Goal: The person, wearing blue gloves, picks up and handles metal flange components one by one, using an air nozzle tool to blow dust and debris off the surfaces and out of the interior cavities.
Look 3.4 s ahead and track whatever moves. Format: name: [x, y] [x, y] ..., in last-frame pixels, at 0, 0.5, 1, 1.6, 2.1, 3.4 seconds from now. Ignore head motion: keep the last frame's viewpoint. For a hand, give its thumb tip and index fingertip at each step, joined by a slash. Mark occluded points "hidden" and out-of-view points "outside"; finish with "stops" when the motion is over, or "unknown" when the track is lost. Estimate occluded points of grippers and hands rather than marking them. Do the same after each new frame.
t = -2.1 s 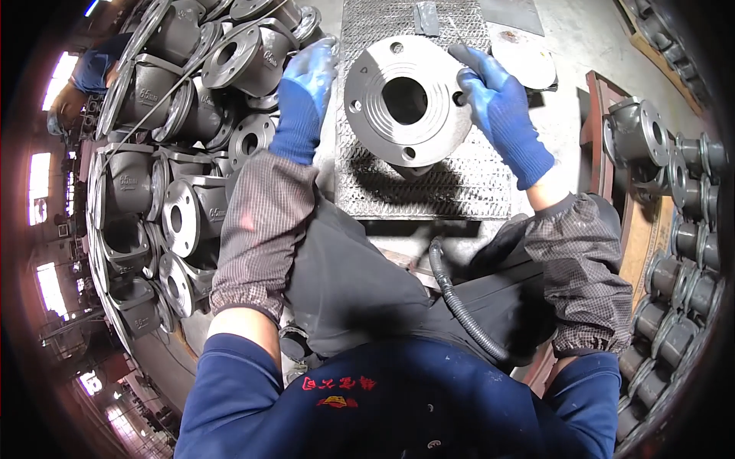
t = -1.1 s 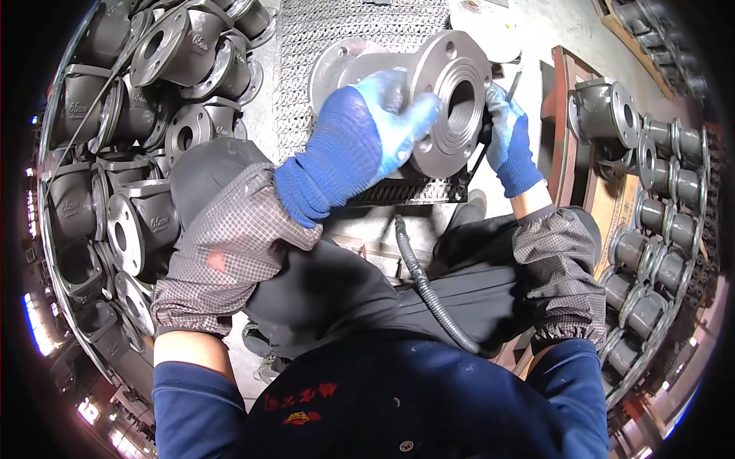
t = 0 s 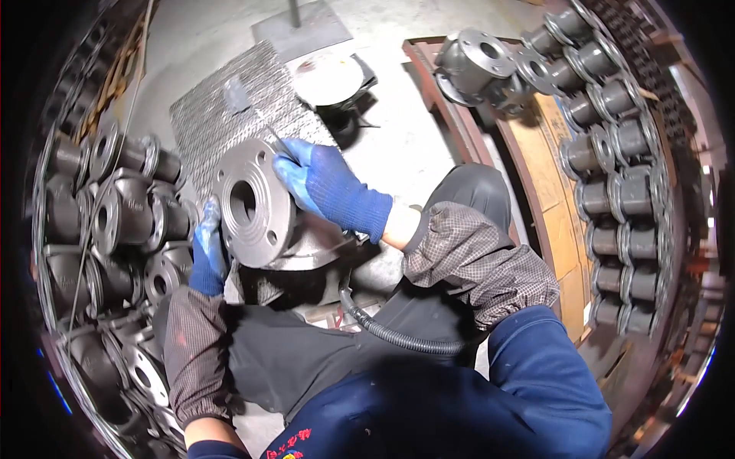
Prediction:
gray flanged cast valve body: [276, 212] [412, 162] [552, 147] [554, 138] stops
gray flanged cast valve body: [149, 369] [149, 369] [149, 369] [149, 369] [149, 369] [162, 361]
thin flat metal scraper file: [279, 142] [482, 124] [581, 171] [572, 170] [546, 188] [227, 130]
left hand: [211, 208]/[220, 195] [369, 127]/[364, 149] [539, 122]/[535, 125] [526, 127]/[523, 123] [348, 208]/[341, 207] [164, 325]/[151, 330]
right hand: [278, 165]/[278, 156] [466, 128]/[454, 136] [585, 154]/[581, 152] [583, 149]/[578, 155] [541, 178]/[533, 175] [204, 131]/[204, 135]

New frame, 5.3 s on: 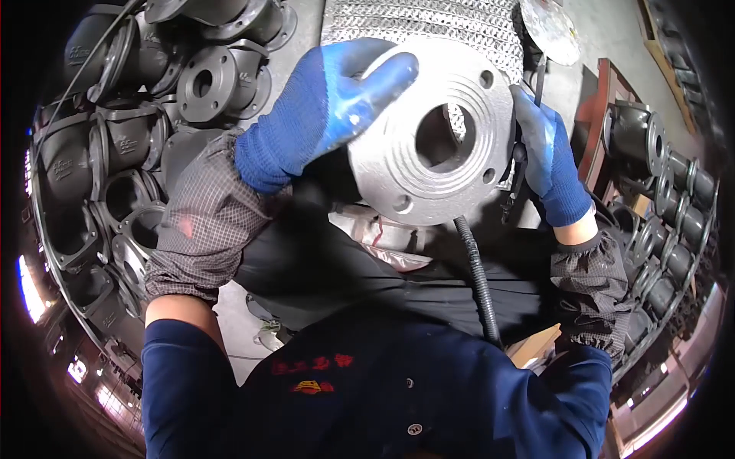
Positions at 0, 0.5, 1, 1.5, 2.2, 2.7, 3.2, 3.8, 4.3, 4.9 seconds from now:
gray flanged cast valve body: [431, 132] [455, 157] [453, 176] [454, 173] [460, 183] [464, 182] [471, 184] [467, 200] [472, 194] [459, 194]
thin flat metal scraper file: [528, 132] [542, 150] [563, 125] [591, 241] [600, 243] [596, 235] [590, 272] [586, 265] [588, 278] [585, 271]
left hand: [416, 69]/[405, 66] [489, 152]/[473, 115] [493, 168]/[474, 127] [504, 138]/[472, 111] [520, 143]/[491, 116] [529, 144]/[492, 119] [533, 150]/[499, 129] [545, 177]/[516, 136] [533, 181]/[512, 132] [518, 190]/[522, 151]
right hand: [518, 94]/[500, 101] [541, 121]/[516, 104] [541, 114]/[542, 79] [558, 203]/[552, 183] [544, 202]/[550, 193] [556, 217]/[552, 192] [531, 234]/[527, 210] [568, 237]/[552, 210] [519, 243]/[511, 217] [533, 238]/[527, 219]

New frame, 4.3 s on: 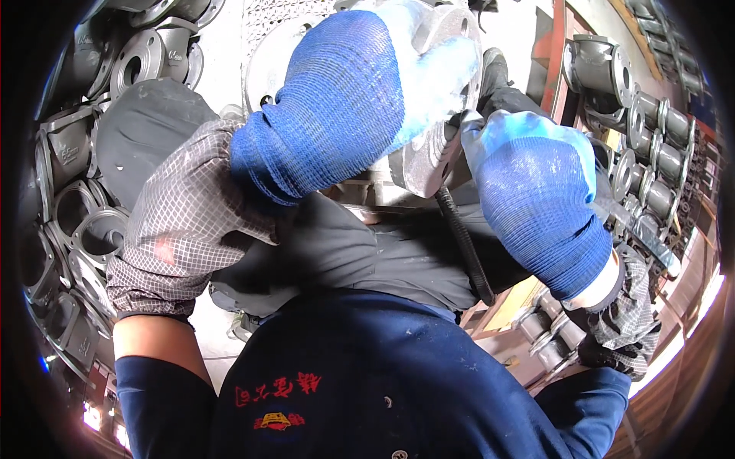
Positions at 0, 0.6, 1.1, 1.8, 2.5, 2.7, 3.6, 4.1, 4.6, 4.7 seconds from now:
gray flanged cast valve body: [413, 101] [397, 107] [355, 119] [347, 80] [327, 88] [329, 95] [382, 67] [451, 67] [377, 69] [354, 65]
thin flat metal scraper file: [580, 189] [575, 180] [582, 28] [490, 9] [426, 25] [422, 22] [512, 28] [547, 88] [523, 73] [513, 59]
left hand: [486, 64]/[448, 23] [470, 81]/[465, 41] [353, 87]/[378, 35] outside [379, 171]/[351, 146] [393, 160]/[377, 154] [320, 36]/outside [486, 94]/[451, 61] [274, 37]/[287, 0] [239, 35]/[252, 7]
right hand: [486, 160]/[470, 131] [502, 151]/[490, 131] [551, 36]/outside [445, 2]/outside [395, 35]/outside [395, 23]/outside [485, 14]/outside [525, 68]/[526, 47] [488, 55]/[481, 35] [471, 43]/[463, 20]

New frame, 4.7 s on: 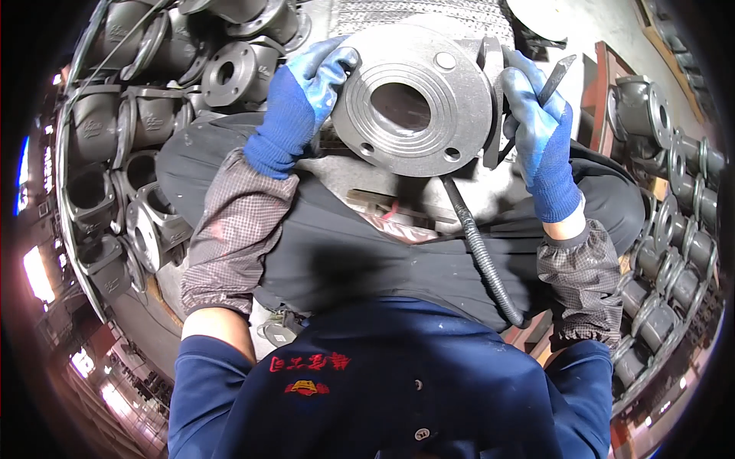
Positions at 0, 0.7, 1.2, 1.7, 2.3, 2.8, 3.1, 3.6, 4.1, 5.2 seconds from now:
gray flanged cast valve body: [416, 98] [471, 90] [479, 97] [477, 88] [476, 83] [475, 86] [476, 85] [475, 86] [473, 85] [477, 75]
thin flat metal scraper file: [542, 98] [566, 76] [563, 74] [550, 209] [532, 216] [535, 220] [531, 204] [545, 237] [538, 190] [562, 221]
left hand: [331, 61]/[342, 41] [441, 62]/[434, 35] [518, 56]/[491, 46] [493, 33]/[475, 43] [456, 21]/[447, 39] [462, 25]/[451, 42] [465, 22]/[453, 38] [467, 25]/[458, 34] [470, 25]/[455, 38] [503, 20]/[470, 28]
right hand: [506, 84]/[502, 65] [550, 53]/[539, 41] [547, 63]/[534, 55] [539, 218]/[538, 189] [522, 200]/[524, 162] [525, 207]/[521, 170] [529, 202]/[529, 165] [534, 205]/[525, 164] [534, 191]/[533, 155] [584, 161]/[564, 141]

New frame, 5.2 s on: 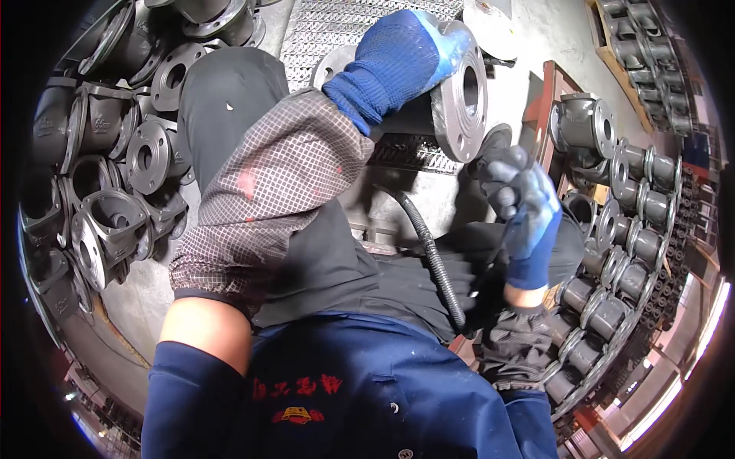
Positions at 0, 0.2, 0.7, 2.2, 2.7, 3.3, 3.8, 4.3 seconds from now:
gray flanged cast valve body: [431, 92] [419, 91] [392, 93] [365, 88] [343, 103] [344, 103] [340, 94] [344, 60]
thin flat metal scraper file: [508, 229] [522, 182] [475, 124] [459, 114] [435, 122] [437, 123] [433, 115] [424, 94]
left hand: [465, 41]/[430, 46] [442, 35]/[418, 47] [383, 16]/[382, 25] [293, 86]/[277, 55] [272, 80]/[296, 69] [257, 79]/[285, 73] [260, 66]/[281, 59] [276, 21]/[294, 19]
right hand: [530, 174]/[510, 156] [541, 109]/[524, 99] [477, 83]/[461, 85] [452, 83]/[440, 71] [434, 89]/[423, 76] [433, 88]/[427, 75] [430, 74]/[419, 74] [416, 39]/[414, 49]

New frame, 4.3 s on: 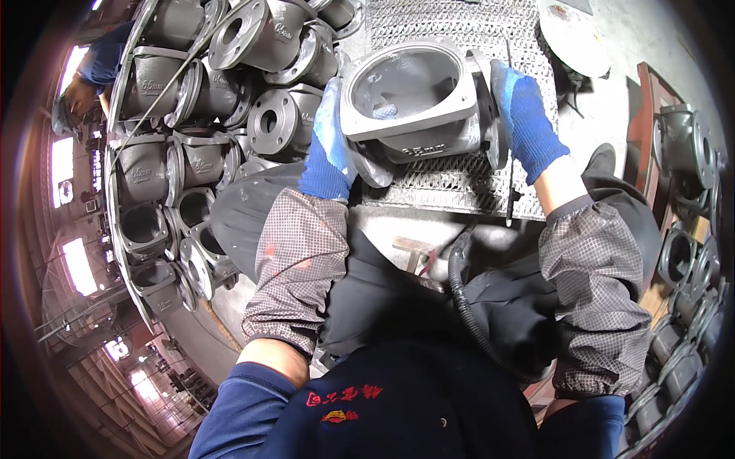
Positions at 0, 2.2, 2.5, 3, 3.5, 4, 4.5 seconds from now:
gray flanged cast valve body: [418, 109] [416, 107] [420, 110] [430, 139] [416, 128] [400, 123] [400, 123]
thin flat metal scraper file: [510, 132] [534, 119] [491, 229] [508, 236] [535, 246] [492, 188] [408, 214]
air nozzle tool with ribbed hose: [461, 250] [461, 250] [461, 250] [488, 251] [478, 228] [446, 184] [381, 199]
left hand: [335, 84]/[356, 73] [362, 109]/[371, 101] [383, 128]/[378, 114] [400, 176]/[365, 151] [383, 153]/[380, 131] [357, 136]/[350, 121] [377, 187]/[399, 168]
right hand: [488, 72]/[492, 78] [518, 103]/[506, 95] [482, 230]/[489, 227] [474, 247]/[480, 237] [496, 253]/[481, 212] [439, 200]/[448, 160] [386, 220]/[408, 200]

